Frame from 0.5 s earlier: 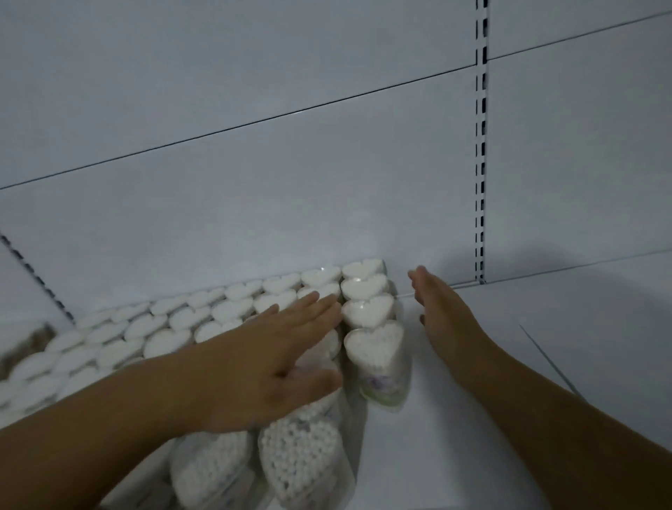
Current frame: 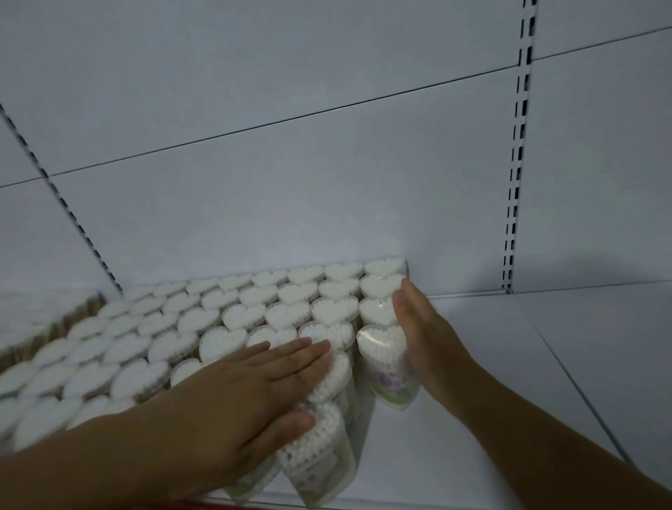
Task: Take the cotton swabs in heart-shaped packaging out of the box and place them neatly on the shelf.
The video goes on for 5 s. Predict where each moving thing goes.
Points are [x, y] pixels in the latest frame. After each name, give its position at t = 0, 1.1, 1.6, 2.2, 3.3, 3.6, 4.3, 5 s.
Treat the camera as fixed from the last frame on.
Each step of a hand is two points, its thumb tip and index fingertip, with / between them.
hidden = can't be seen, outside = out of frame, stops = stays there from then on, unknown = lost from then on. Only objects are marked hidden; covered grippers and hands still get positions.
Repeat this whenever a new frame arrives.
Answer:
left hand: [322, 407]/[346, 358] outside/[1, 336] outside outside outside outside outside outside
right hand: [393, 290]/[396, 272] [26, 345]/[48, 291] outside outside outside outside outside outside

